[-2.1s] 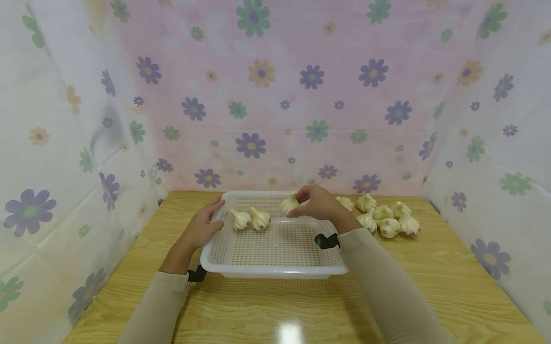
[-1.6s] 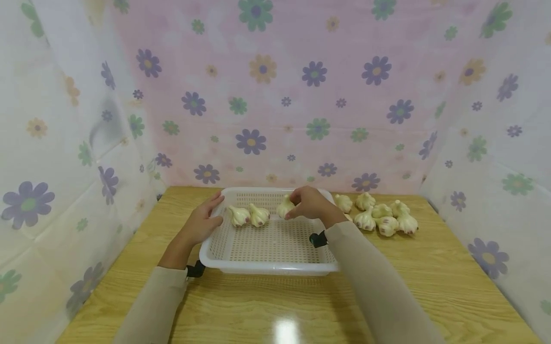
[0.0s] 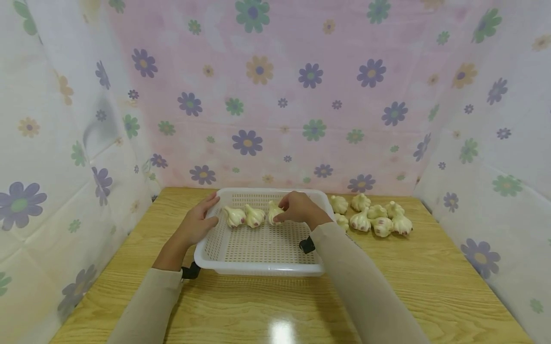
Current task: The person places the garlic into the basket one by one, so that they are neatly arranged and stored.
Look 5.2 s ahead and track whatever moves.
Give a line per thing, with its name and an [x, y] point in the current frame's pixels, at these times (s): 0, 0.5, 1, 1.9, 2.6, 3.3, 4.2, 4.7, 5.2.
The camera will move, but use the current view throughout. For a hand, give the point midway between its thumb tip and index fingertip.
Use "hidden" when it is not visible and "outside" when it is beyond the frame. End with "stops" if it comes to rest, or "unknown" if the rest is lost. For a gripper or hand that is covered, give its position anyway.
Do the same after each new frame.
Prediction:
right hand: [281, 215] [281, 216] [282, 215] [287, 197] [330, 197] [377, 195] [419, 206] [412, 213] [411, 214]

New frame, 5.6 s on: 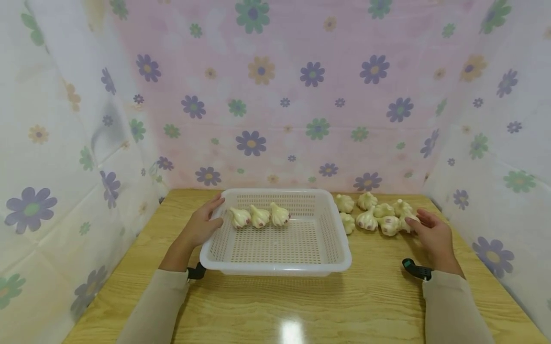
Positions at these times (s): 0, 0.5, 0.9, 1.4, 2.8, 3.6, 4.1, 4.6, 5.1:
white garlic bulb: [409, 223] [409, 222] [408, 222] [409, 221] [406, 195] [360, 175] [330, 184] [311, 198] [304, 208]
right hand: [419, 213] [415, 216] [414, 217] [417, 216] [418, 188] [372, 166] [340, 176] [315, 190] [306, 200]

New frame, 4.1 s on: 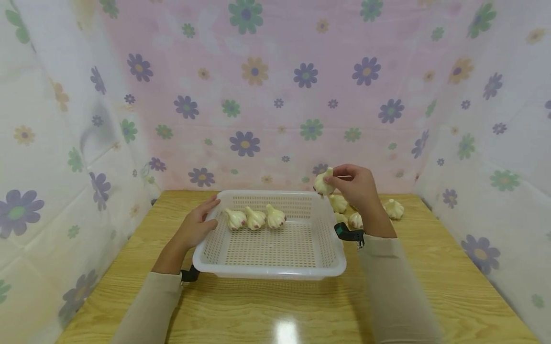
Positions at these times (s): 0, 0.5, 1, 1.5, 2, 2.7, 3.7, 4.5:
white garlic bulb: [324, 183] [305, 198] [299, 208] [297, 214] [295, 219] stops
right hand: [333, 176] [309, 190] [300, 200] [299, 206] [298, 212] [298, 214] [295, 208] [299, 194]

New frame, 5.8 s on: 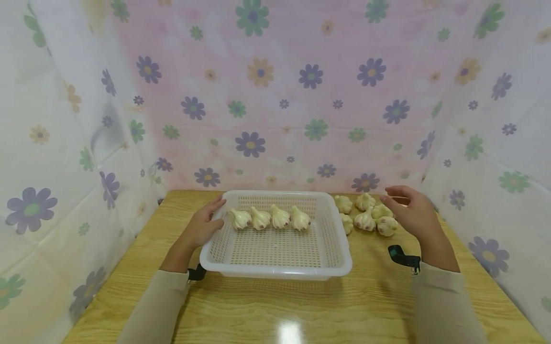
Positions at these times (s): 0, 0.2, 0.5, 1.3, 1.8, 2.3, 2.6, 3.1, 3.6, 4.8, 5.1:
white garlic bulb: [387, 226] [387, 226] [387, 226] [385, 225] [389, 225] [390, 225] [390, 224] [389, 217] [389, 212] [379, 200] [374, 197]
right hand: [388, 192] [394, 197] [396, 207] [395, 219] [397, 218] [400, 218] [398, 218] [399, 215] [398, 210] [383, 198] [379, 197]

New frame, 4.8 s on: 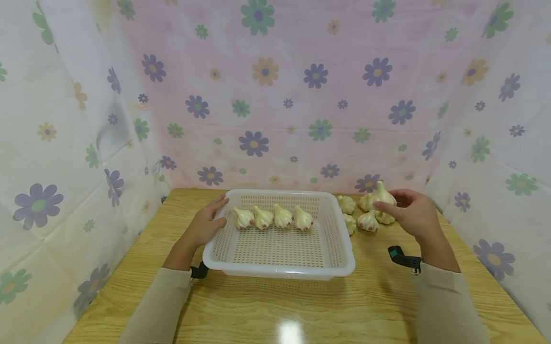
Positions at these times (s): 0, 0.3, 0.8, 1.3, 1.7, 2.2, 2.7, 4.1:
white garlic bulb: [383, 201] [378, 198] [356, 190] [328, 192] [313, 199] [293, 207] [275, 212] [243, 230]
right hand: [387, 199] [382, 198] [361, 190] [333, 194] [317, 201] [295, 208] [278, 213] [250, 228]

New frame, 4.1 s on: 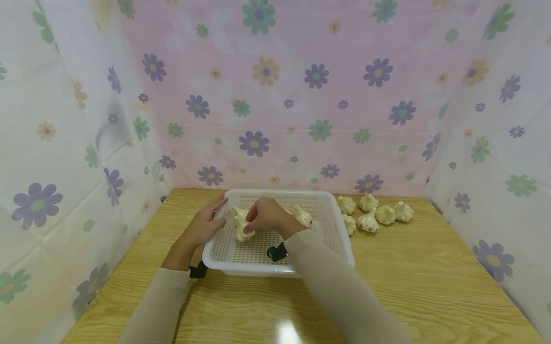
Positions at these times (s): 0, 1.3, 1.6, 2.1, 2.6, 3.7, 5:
right hand: [250, 228] [252, 233] [252, 233] [251, 234] [247, 224] [317, 192] [357, 213]

